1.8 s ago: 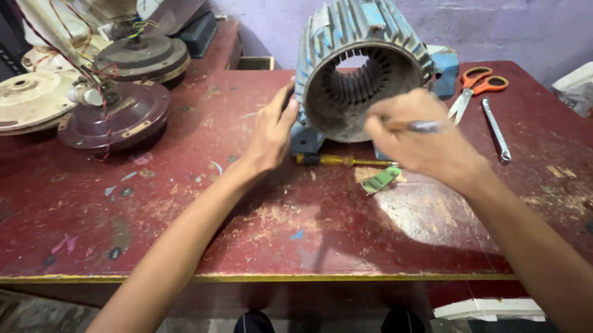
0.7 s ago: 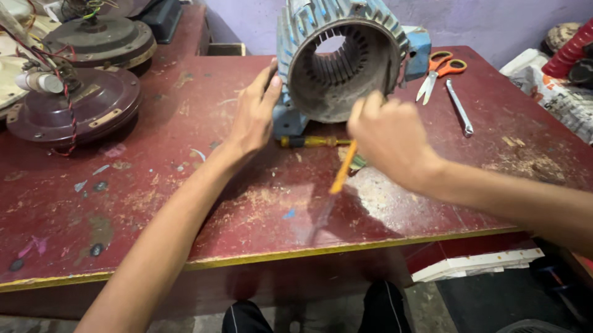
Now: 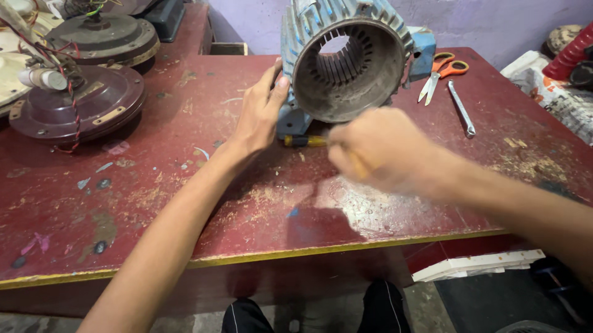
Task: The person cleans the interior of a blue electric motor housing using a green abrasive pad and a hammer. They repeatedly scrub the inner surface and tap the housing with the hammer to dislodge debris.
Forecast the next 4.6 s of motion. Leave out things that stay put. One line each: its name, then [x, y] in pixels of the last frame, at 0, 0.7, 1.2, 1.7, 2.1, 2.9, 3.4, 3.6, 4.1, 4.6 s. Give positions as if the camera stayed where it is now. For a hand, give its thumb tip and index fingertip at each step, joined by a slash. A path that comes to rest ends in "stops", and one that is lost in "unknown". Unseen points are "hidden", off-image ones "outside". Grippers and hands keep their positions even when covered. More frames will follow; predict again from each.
paintbrush with long orange handle: [354, 161] [414, 112] [360, 174] [338, 148] [320, 169] [330, 147] [338, 148] stops
green abrasive pad: [367, 157] [367, 157] [367, 157] [367, 157] [367, 157] [367, 157] [375, 151] [369, 151] [363, 125] [359, 120]
right hand: [342, 128]/[353, 134] [375, 97]/[355, 109] [342, 147]/[337, 141] [353, 125]/[343, 120] [354, 142]/[335, 135] [355, 149]/[348, 141] [370, 177]/[351, 155] [365, 172]/[351, 152] [358, 114]/[343, 112] [359, 105]/[339, 109]

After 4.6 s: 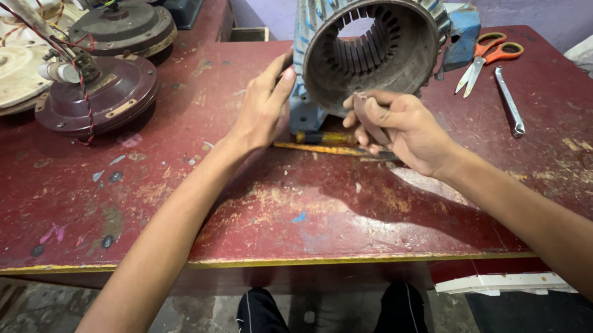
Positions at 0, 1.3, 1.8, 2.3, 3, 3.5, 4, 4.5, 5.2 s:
green abrasive pad: [370, 120] [365, 97] hidden hidden hidden hidden hidden hidden hidden
left hand: [289, 70]/[296, 49] [296, 74]/[293, 47] [300, 78]/[291, 48] [297, 74]/[294, 43] [292, 72]/[293, 49] [290, 65]/[296, 46] stops
right hand: [372, 101]/[350, 106] [364, 105]/[355, 84] [341, 100]/[328, 89] [339, 90]/[329, 82] [328, 76]/[322, 80] [328, 69]/[325, 76] [320, 70]/[320, 73] [345, 89]/[353, 85] [380, 91]/[382, 83]

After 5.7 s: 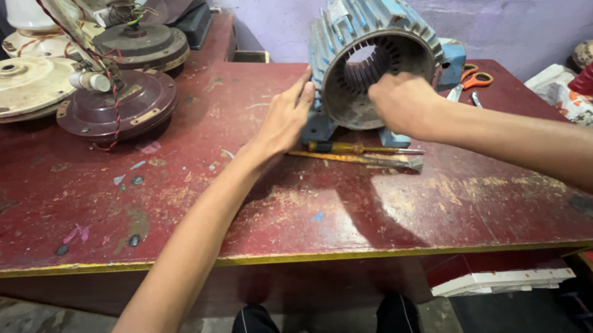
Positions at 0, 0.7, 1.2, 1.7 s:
right hand: [377, 111]/[379, 104] [347, 107]/[352, 106] [346, 88]/[344, 91] [372, 52]/[372, 42]

